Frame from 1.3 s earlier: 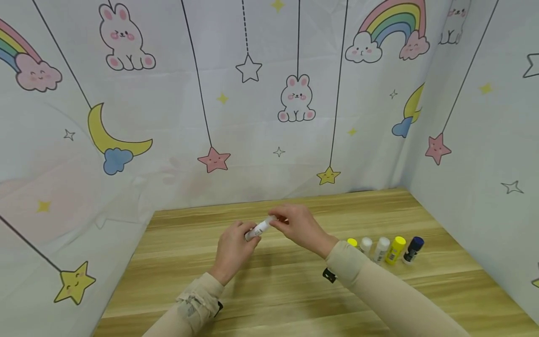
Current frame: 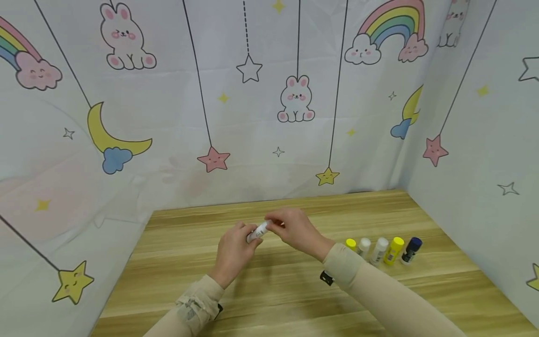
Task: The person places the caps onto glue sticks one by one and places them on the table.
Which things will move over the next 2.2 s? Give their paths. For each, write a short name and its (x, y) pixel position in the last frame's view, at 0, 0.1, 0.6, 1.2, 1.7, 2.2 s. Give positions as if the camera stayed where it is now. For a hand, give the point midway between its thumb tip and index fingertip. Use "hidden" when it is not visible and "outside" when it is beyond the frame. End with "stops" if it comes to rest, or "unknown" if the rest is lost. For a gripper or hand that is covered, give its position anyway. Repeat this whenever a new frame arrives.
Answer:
white glue stick: (257, 232) (258, 232) (265, 235) (280, 237) (296, 246) (313, 251)
translucent white glue stick cap: (267, 225) (267, 224) (271, 228) (285, 228) (300, 236) (316, 240)
right hand: (261, 223) (261, 223) (265, 228) (276, 227) (291, 235) (306, 240)

